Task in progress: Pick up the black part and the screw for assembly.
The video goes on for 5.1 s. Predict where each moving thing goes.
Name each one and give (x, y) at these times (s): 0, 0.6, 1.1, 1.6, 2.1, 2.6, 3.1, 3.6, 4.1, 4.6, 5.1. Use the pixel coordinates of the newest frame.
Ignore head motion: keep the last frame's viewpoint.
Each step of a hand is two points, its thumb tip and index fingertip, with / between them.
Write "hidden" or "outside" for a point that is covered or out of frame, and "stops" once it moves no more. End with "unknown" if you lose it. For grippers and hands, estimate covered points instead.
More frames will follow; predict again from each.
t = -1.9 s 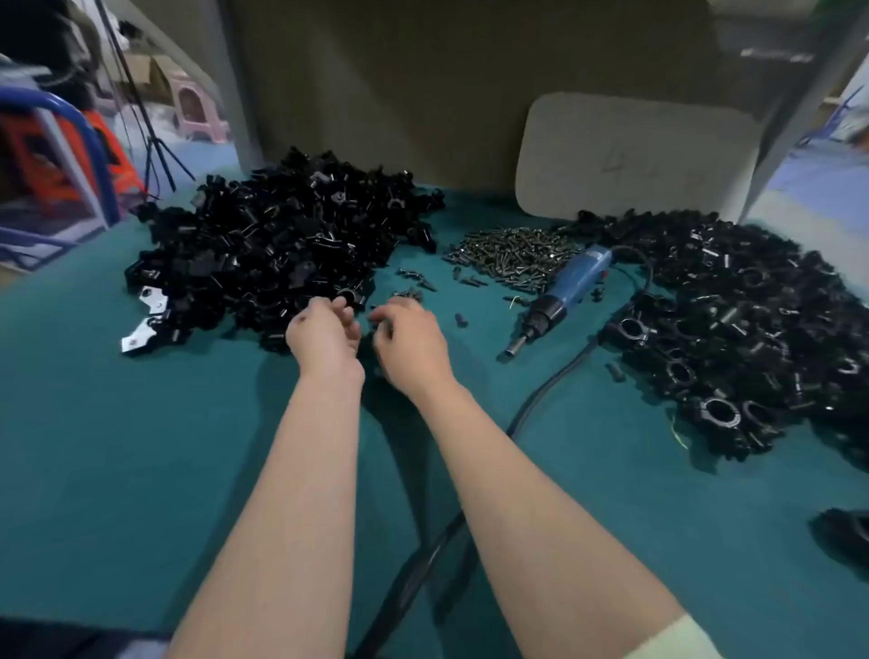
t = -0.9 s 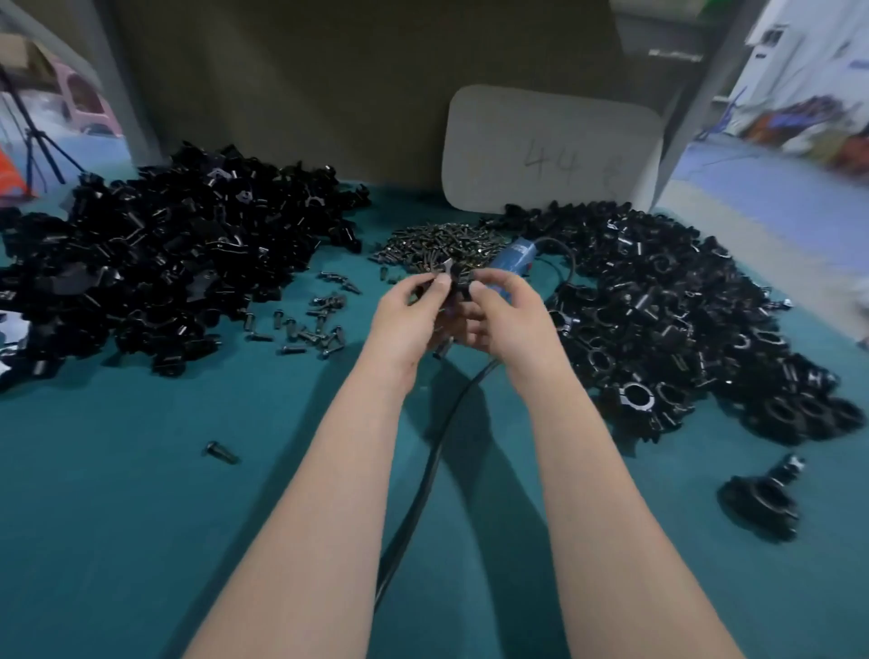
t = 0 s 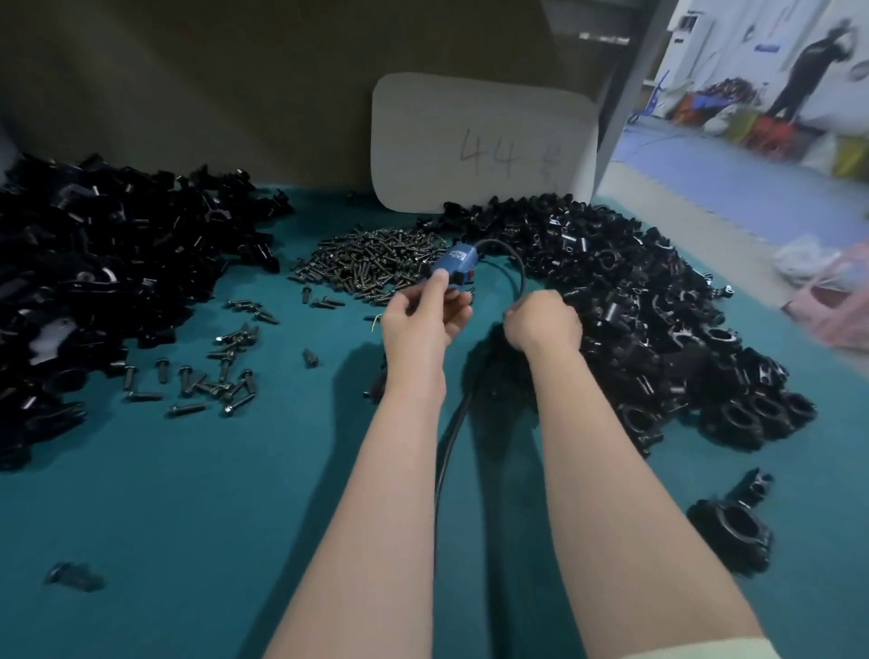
black clamp bracket: (441, 294) (477, 283) (493, 270) (385, 299) (329, 333) (329, 330) (309, 331) (295, 331) (331, 311) (325, 320) (327, 333)
black half-ring clamp piece: hidden hidden hidden (436, 285) (360, 320) (360, 320) (339, 338) (367, 305) (357, 311) (348, 313) (348, 326)
left hand: (440, 276)/(438, 287) (480, 271)/(483, 278) (489, 254)/(494, 263) (391, 290)/(384, 282) (338, 331)/(340, 316) (332, 328)/(342, 315) (311, 325)/(317, 312) (297, 331)/(306, 318) (336, 310)/(338, 295) (353, 316)/(328, 297) (356, 324)/(345, 319)
right hand: (516, 311)/(533, 307) (554, 282)/(547, 274) (544, 292)/(557, 285) (436, 267)/(437, 267) (371, 314)/(364, 292) (365, 327)/(356, 298) (349, 341)/(322, 307) (353, 312)/(370, 306) (367, 295)/(356, 307) (363, 309)/(353, 324) (357, 306)/(349, 319)

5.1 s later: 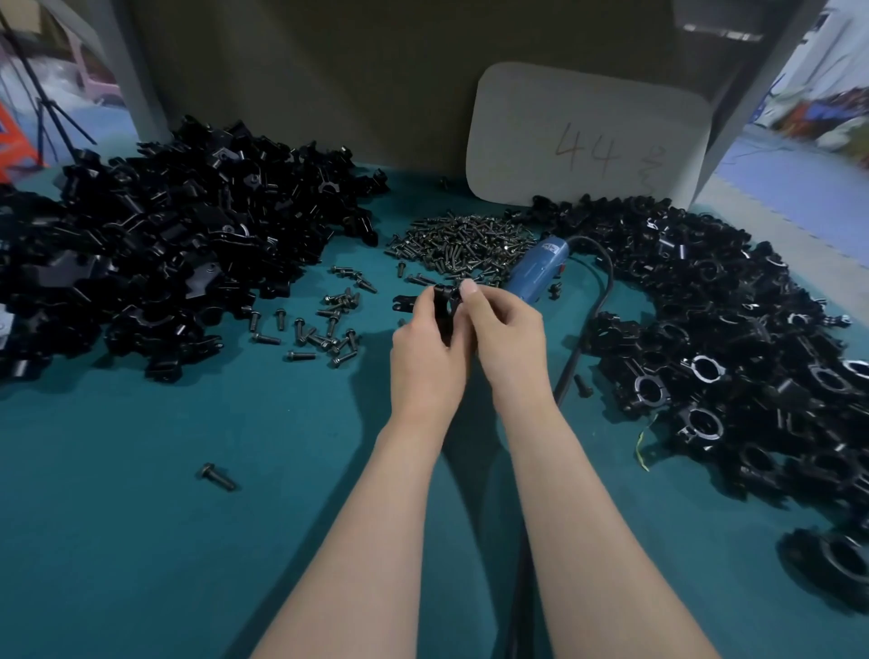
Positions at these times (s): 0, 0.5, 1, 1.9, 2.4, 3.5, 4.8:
black clamp bracket: (432, 304) (438, 310) (373, 289) (357, 275) (421, 312) (418, 318) (353, 281)
black half-ring clamp piece: (452, 300) (461, 311) (381, 278) (375, 283) (438, 308) (434, 314) (369, 279)
metal screw: hidden hidden hidden hidden (449, 298) (429, 298) (367, 262)
left hand: (460, 300)/(446, 295) (467, 316)/(455, 297) (391, 274)/(395, 281) (364, 270)/(375, 278) (440, 303)/(416, 301) (442, 302)/(426, 320) (376, 265)/(355, 274)
right hand: (464, 283)/(453, 294) (454, 294)/(462, 289) (458, 293)/(449, 284) (414, 333)/(406, 344) (453, 298)/(453, 294) (438, 278)/(448, 297) (431, 292)/(427, 270)

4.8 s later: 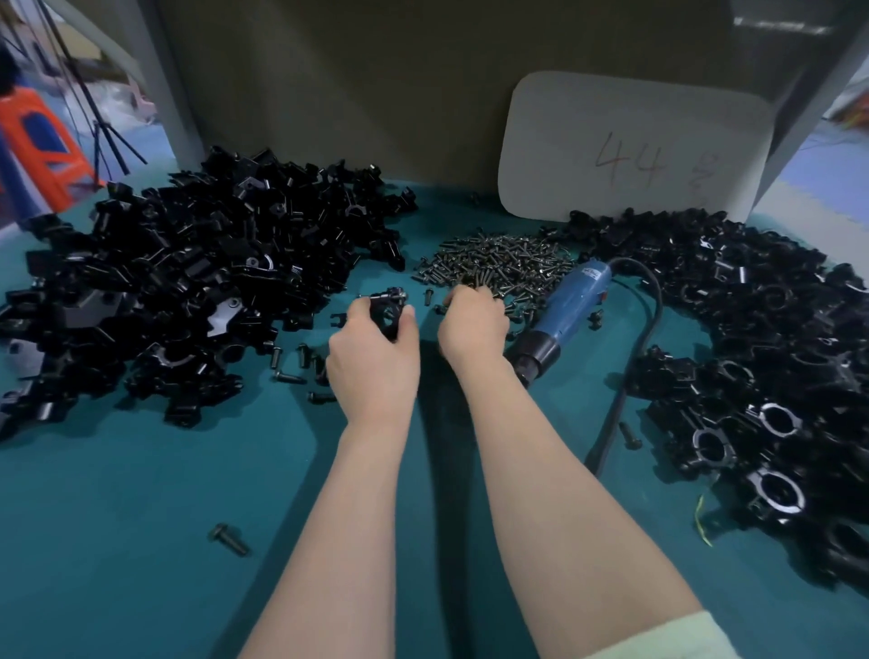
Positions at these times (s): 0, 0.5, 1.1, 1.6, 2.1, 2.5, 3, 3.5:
black clamp bracket: (376, 315) (432, 329) (413, 330) (411, 328) (413, 329) stops
black half-ring clamp piece: (392, 312) (452, 337) (427, 320) (425, 321) (426, 321) stops
metal screw: (391, 295) (427, 302) (425, 302) (424, 302) (425, 302) (432, 301) stops
metal screw: hidden (471, 319) (456, 335) (456, 338) (457, 333) stops
left hand: (401, 300)/(379, 307) (446, 318)/(441, 326) (437, 313)/(425, 317) (438, 309)/(420, 311) (440, 309)/(425, 314) (449, 307)/(434, 312) stops
right hand: (460, 321)/(455, 297) (480, 312)/(477, 308) (463, 333)/(463, 333) (458, 323)/(457, 358) (457, 324)/(454, 326) (463, 324)/(457, 321) (471, 300)/(472, 352) (464, 316)/(464, 327)

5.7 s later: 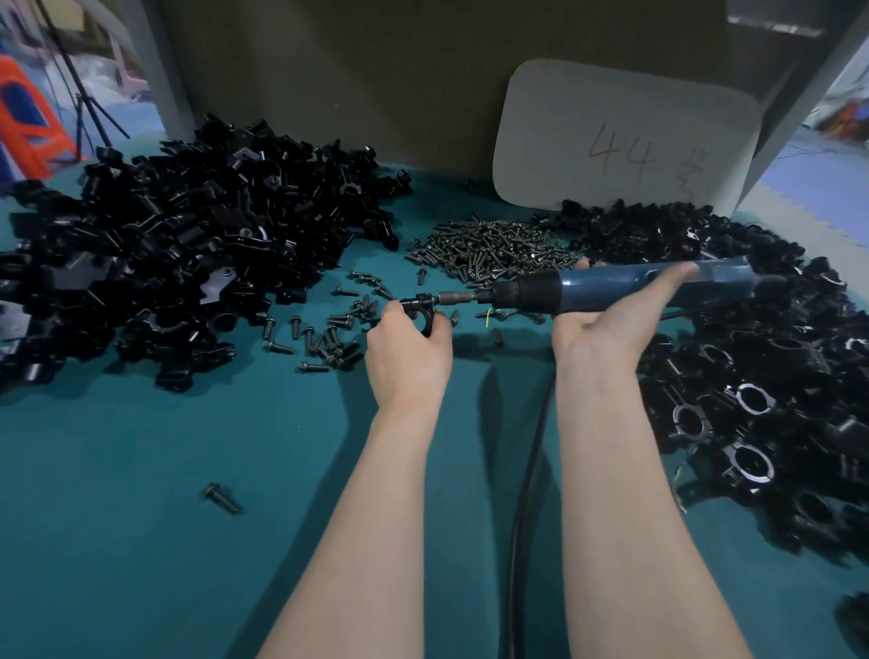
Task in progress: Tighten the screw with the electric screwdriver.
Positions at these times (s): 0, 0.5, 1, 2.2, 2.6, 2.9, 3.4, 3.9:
blue electric screwdriver: hidden hidden (621, 273) (618, 273) (613, 269) (613, 257) (626, 257) (618, 247)
black clamp bracket: (410, 314) (414, 315) (416, 314) (414, 315) (414, 314) (410, 319) (386, 300) (389, 306)
left hand: (435, 307)/(418, 316) (439, 310)/(420, 319) (439, 310)/(420, 319) (437, 309)/(415, 315) (436, 309)/(417, 319) (437, 320)/(430, 336) (402, 283)/(406, 302) (408, 285)/(411, 301)

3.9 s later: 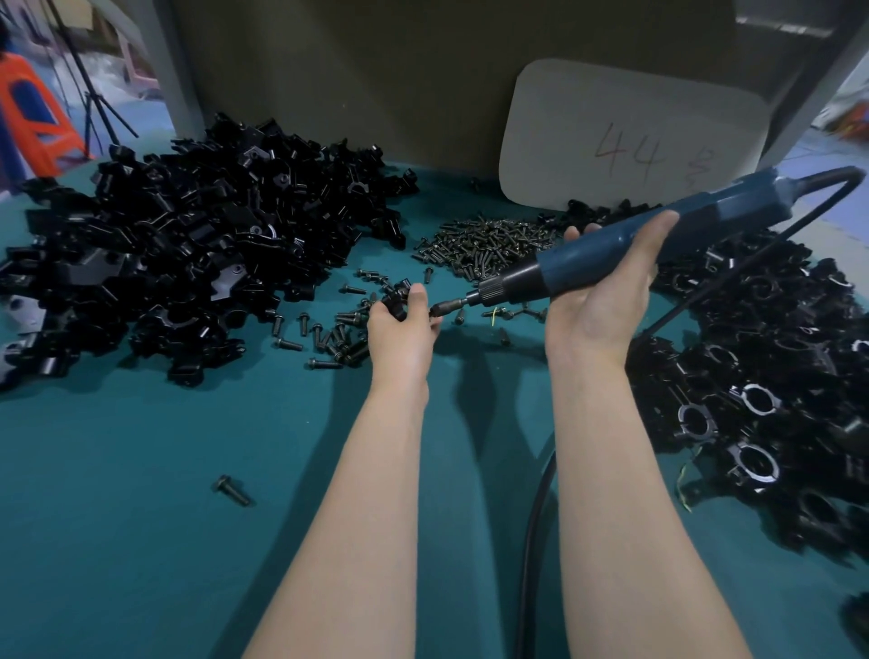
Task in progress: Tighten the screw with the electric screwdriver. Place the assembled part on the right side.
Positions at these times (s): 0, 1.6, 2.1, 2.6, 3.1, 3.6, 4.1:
blue electric screwdriver: (625, 247) (619, 231) (625, 249) (630, 263) (550, 322) stops
black clamp bracket: (396, 304) (390, 307) (414, 306) (414, 287) (438, 285) (772, 317) (815, 355)
black half-ring clamp piece: hidden hidden hidden (436, 288) (455, 287) (794, 315) hidden
left hand: (415, 283)/(418, 300) (405, 289)/(386, 304) (431, 291)/(434, 306) (443, 289)/(427, 273) (465, 286)/(448, 269) (771, 308)/(792, 300) (782, 340)/(797, 327)
right hand: (658, 222)/(632, 220) (610, 215)/(610, 210) unknown

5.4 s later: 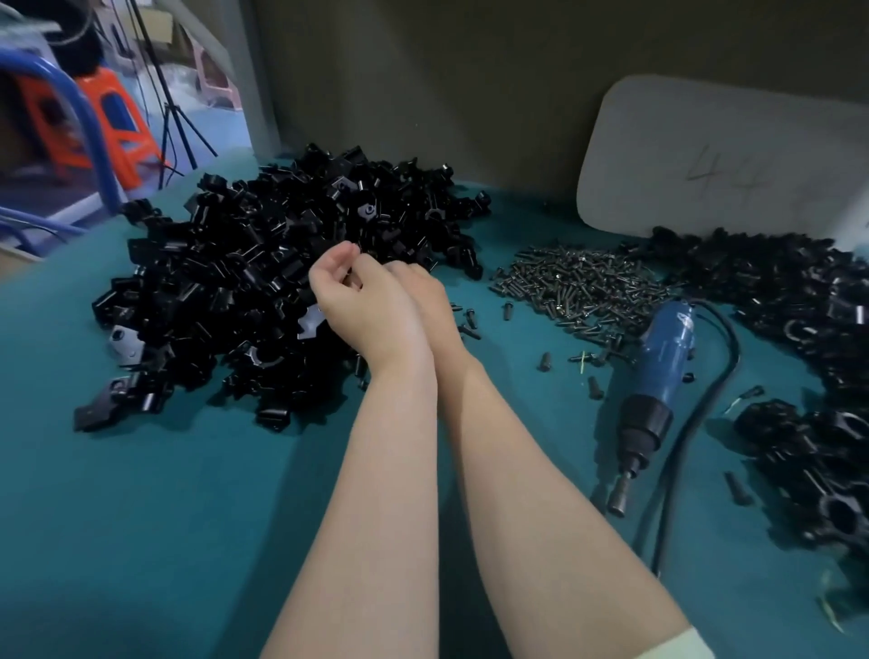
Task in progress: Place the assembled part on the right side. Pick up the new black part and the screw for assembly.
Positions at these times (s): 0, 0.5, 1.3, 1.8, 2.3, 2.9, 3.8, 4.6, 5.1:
black clamp bracket: hidden (403, 276) (751, 287) (747, 283) (736, 281) (553, 313) (549, 327) (563, 312) (550, 316)
black half-ring clamp piece: hidden hidden hidden hidden (803, 284) (626, 312) (594, 320) (612, 308) (591, 304)
left hand: (357, 267)/(352, 245) (409, 273)/(389, 256) (766, 290)/(765, 287) (758, 293)/(741, 284) (735, 268)/(729, 270) (562, 310)/(563, 309) (558, 307)/(541, 314) (583, 309)/(570, 297) (558, 319)/(553, 306)

